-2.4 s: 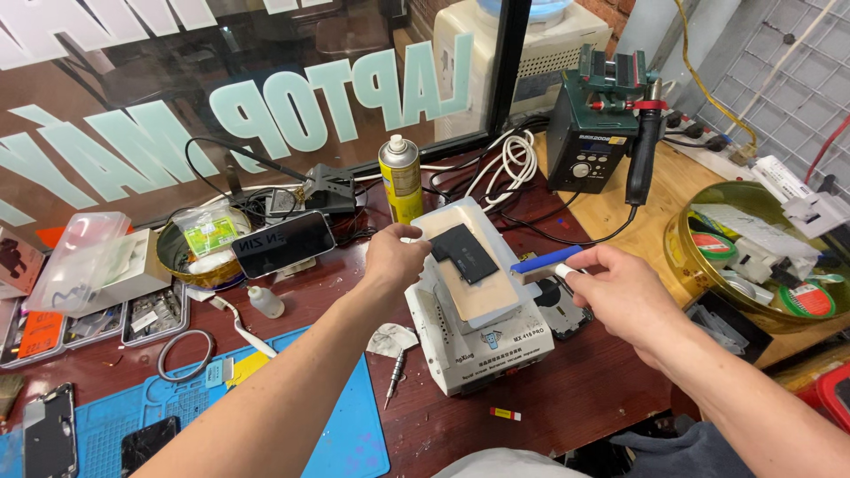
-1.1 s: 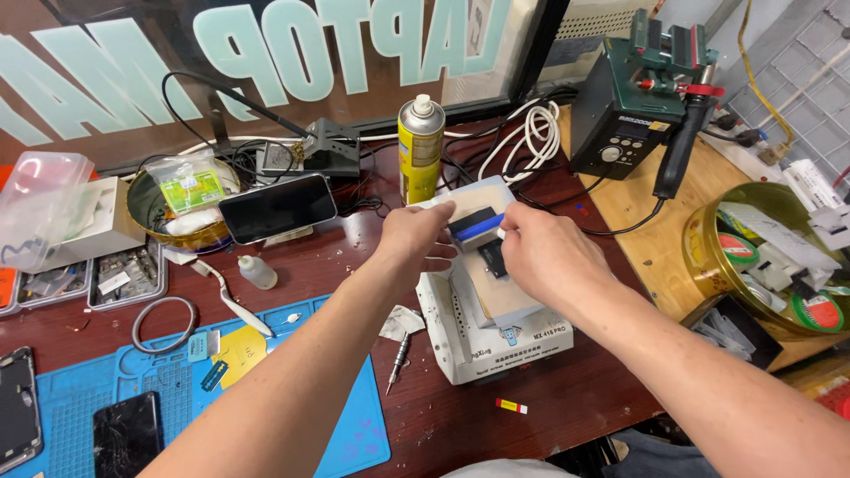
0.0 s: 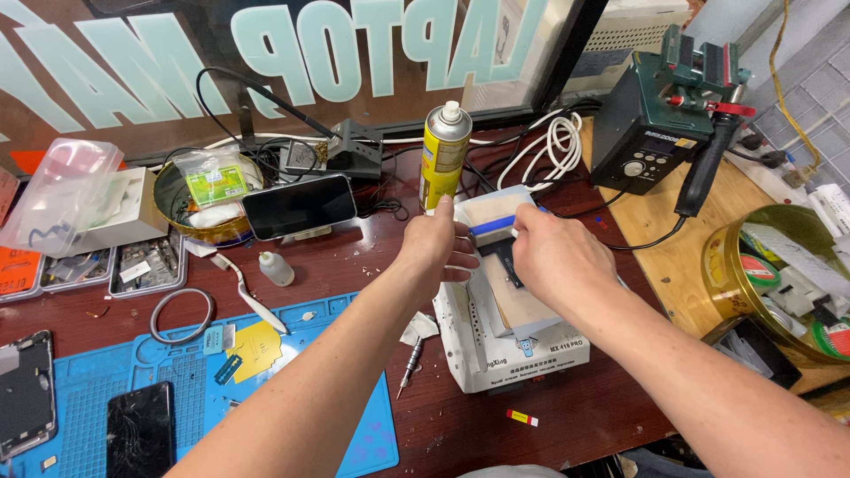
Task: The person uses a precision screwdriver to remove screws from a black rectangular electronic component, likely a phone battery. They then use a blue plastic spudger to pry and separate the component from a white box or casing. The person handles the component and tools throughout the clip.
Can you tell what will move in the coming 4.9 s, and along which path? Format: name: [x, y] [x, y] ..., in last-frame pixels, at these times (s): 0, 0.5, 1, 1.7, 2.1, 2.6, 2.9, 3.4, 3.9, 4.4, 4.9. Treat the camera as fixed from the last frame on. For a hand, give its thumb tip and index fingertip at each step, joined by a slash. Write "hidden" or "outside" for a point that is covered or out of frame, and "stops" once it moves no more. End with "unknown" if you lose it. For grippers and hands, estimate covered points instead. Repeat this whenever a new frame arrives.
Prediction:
black L-shaped phone battery: [502, 247] [502, 247] [502, 247] [502, 247] [502, 247] [502, 247] [502, 247] [507, 258] [592, 274] [598, 274] [524, 259]
blue hand roller with white handle: [505, 227] [509, 232] [515, 242] [521, 266] [518, 257] [543, 276] [632, 238] [645, 293] [711, 216] [727, 196] [630, 239]
left hand: [446, 200]/[470, 232] [453, 197]/[470, 229] [485, 237]/[472, 238] [473, 239]/[465, 238] [474, 237]/[465, 238] [476, 239]/[469, 240] [471, 228]/[457, 220] [509, 262]/[484, 230] [555, 243]/[553, 250] [550, 267]/[543, 263] [500, 258]/[494, 250]
right hand: [528, 239]/[521, 231] [531, 243]/[527, 235] [539, 251]/[530, 248] [550, 259]/[541, 259] [541, 253]/[534, 251] [568, 285]/[558, 277] [667, 256]/[664, 252] [684, 309]/[663, 312] [647, 270]/[668, 275] [664, 263]/[669, 253] [657, 262]/[639, 290]

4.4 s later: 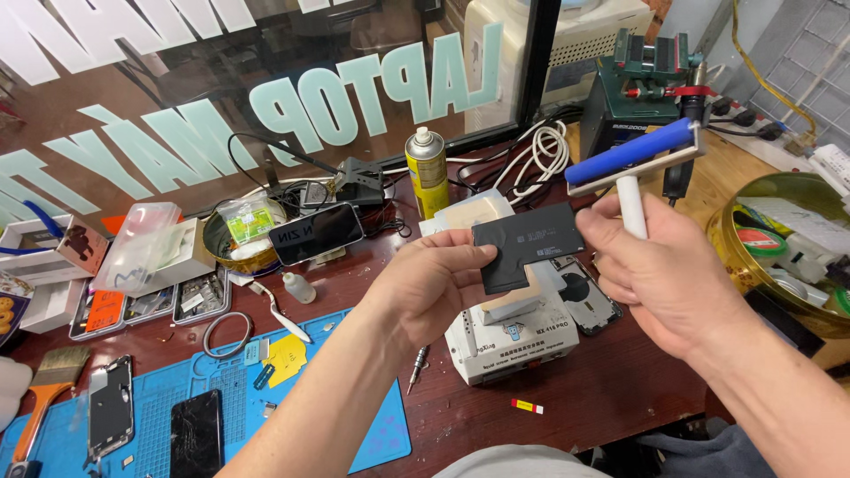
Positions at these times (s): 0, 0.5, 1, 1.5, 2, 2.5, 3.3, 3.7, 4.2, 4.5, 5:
black L-shaped phone battery: [526, 243] [498, 249] [478, 249] stops
blue hand roller with white handle: [631, 162] [580, 216] [516, 263] [479, 254] [477, 250] [491, 253] [484, 229] [479, 235] [482, 240] [497, 256] [499, 265]
left hand: [494, 246]/[489, 243] [481, 253]/[477, 248] [456, 256]/[457, 255] [444, 267]/[467, 249] [454, 252]/[468, 246] [461, 246]/[464, 248] [468, 236]/[461, 241] [468, 233]/[462, 239] [475, 233]/[466, 242] [470, 252]/[465, 247] [471, 253]/[464, 250]
right hand: [591, 227]/[599, 219] [604, 232]/[599, 261] [536, 266]/[534, 260] [501, 252]/[496, 255] [499, 250]/[496, 253] [501, 253]/[498, 254] [490, 242]/[486, 238] [491, 242]/[486, 239] [493, 249]/[488, 244] [511, 263]/[512, 263] [520, 274]/[517, 269]

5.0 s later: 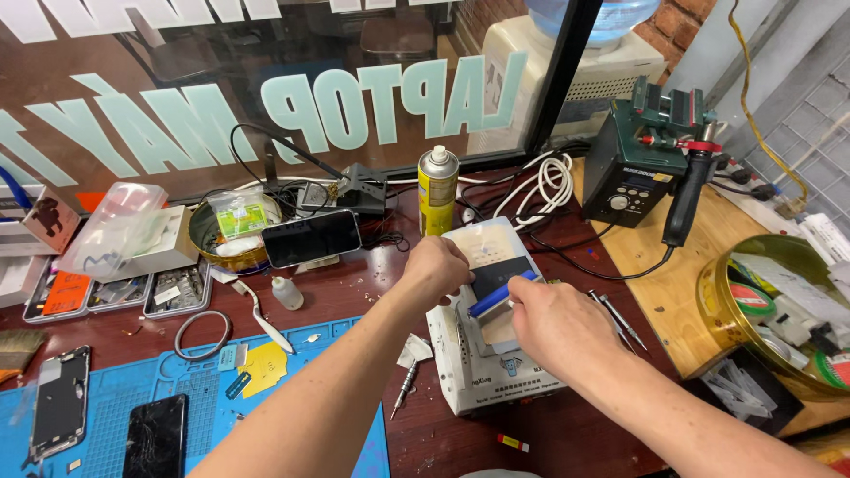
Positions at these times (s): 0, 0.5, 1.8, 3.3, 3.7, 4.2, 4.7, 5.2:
blue hand roller with white handle: [505, 297] [508, 300] [629, 268] [526, 293] [499, 273] [494, 270] [504, 274] [511, 289]
left hand: [473, 278]/[466, 274] [473, 279]/[465, 273] [493, 293]/[468, 260] [508, 325]/[495, 294] [485, 297]/[466, 256] [440, 280]/[435, 250] [430, 282]/[428, 252] [442, 272]/[449, 246]
right hand: [526, 310]/[522, 303] [525, 305]/[522, 304] [651, 289]/[645, 288] [540, 305]/[537, 302] [515, 284]/[514, 283] [510, 274]/[510, 274] [515, 281]/[514, 278] [528, 301]/[527, 296]

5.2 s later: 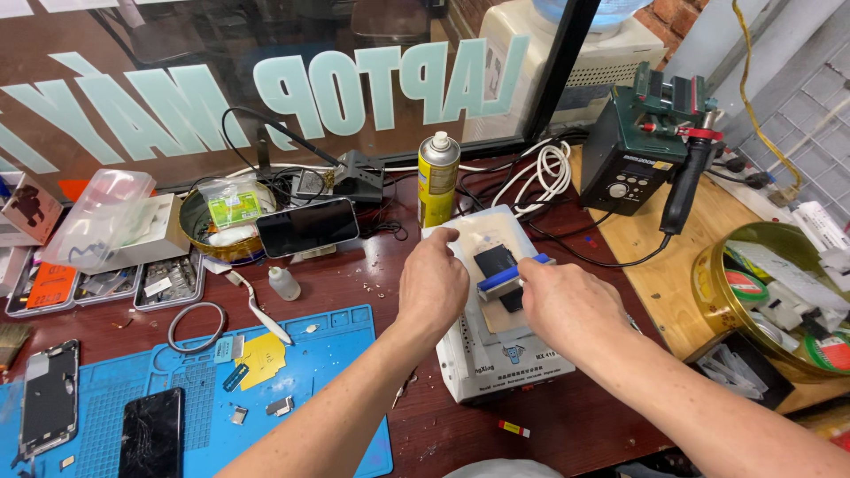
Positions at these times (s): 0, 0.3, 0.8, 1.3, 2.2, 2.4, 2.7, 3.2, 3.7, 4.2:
black L-shaped phone battery: [502, 275] [502, 275] [502, 275] [502, 275] [502, 275] [502, 275] [519, 280] [516, 274] [519, 271] [540, 217]
blue hand roller with white handle: [514, 278] [493, 256] [493, 250] [497, 256] [540, 316] [583, 297] [628, 286] [613, 308] [617, 319] [666, 272]
left hand: [444, 261]/[451, 235] [433, 273]/[436, 251] [429, 289]/[431, 267] [430, 294]/[431, 271] [463, 284]/[487, 259] [483, 274]/[492, 259] [519, 304]/[480, 261] [518, 315]/[478, 264] [515, 307]/[485, 248] [510, 222]/[520, 222]
right hand: [532, 290]/[530, 285] [517, 261]/[514, 262] [512, 261]/[510, 260] [512, 267]/[509, 260] [556, 330]/[553, 320] [597, 320]/[598, 305] [647, 314]/[646, 302] [635, 335]/[633, 326] [641, 347]/[636, 340] [694, 314]/[672, 300]

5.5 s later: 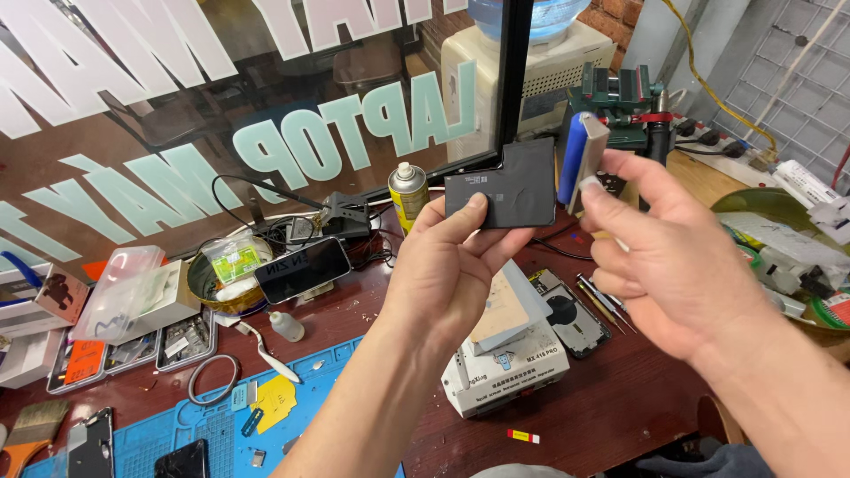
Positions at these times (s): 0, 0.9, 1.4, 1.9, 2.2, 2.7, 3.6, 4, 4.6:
black L-shaped phone battery: [505, 193] [530, 209] [542, 220] [555, 227] [543, 229] [539, 237] [551, 221] [488, 267] [485, 300]
blue hand roller with white handle: [582, 163] [605, 162] [609, 167] [585, 177] [587, 165] [584, 175] [610, 148] [527, 256] [517, 298]
left hand: [475, 197]/[477, 191] [493, 209]/[504, 208] [503, 219]/[513, 213] [525, 252]/[530, 230] [465, 229]/[485, 223] [452, 221]/[505, 244] [477, 220]/[493, 282] [480, 269]/[493, 274] [455, 296]/[448, 298]
right hand: [594, 192]/[586, 160] [582, 222]/[585, 179] [586, 230]/[585, 184] [603, 213]/[599, 194] [597, 225]/[588, 195] [587, 229]/[579, 195] [592, 228]/[614, 163] [551, 315]/[543, 247] [540, 312]/[529, 292]

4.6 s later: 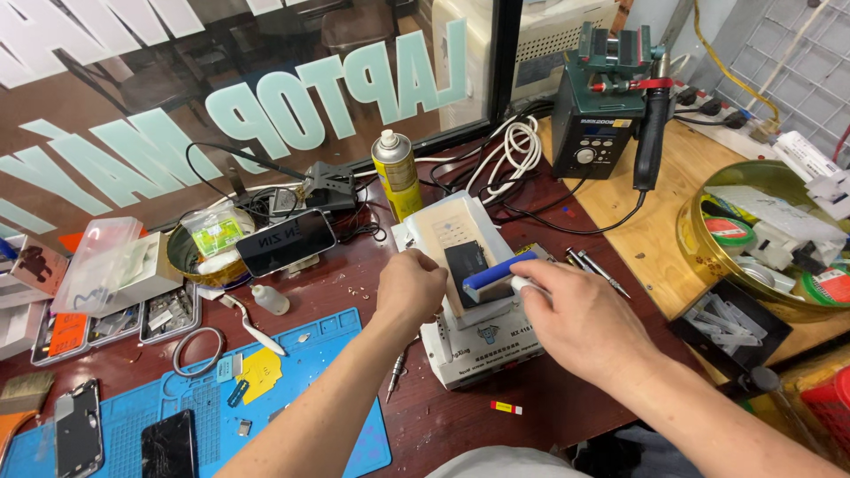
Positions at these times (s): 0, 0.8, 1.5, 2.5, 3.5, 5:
blue hand roller with white handle: [503, 275] [453, 261] [448, 259] [448, 273] [469, 253] [542, 268]
left hand: [441, 272]/[435, 274] [481, 302]/[459, 321] [473, 293]/[458, 315] [476, 292]/[463, 307] [475, 302]/[451, 311] [423, 271]/[445, 252]
right hand: [526, 290]/[517, 269] [466, 268]/[459, 261] [462, 268]/[456, 260] [468, 270]/[461, 258] [483, 269]/[480, 259] [573, 286]/[561, 272]

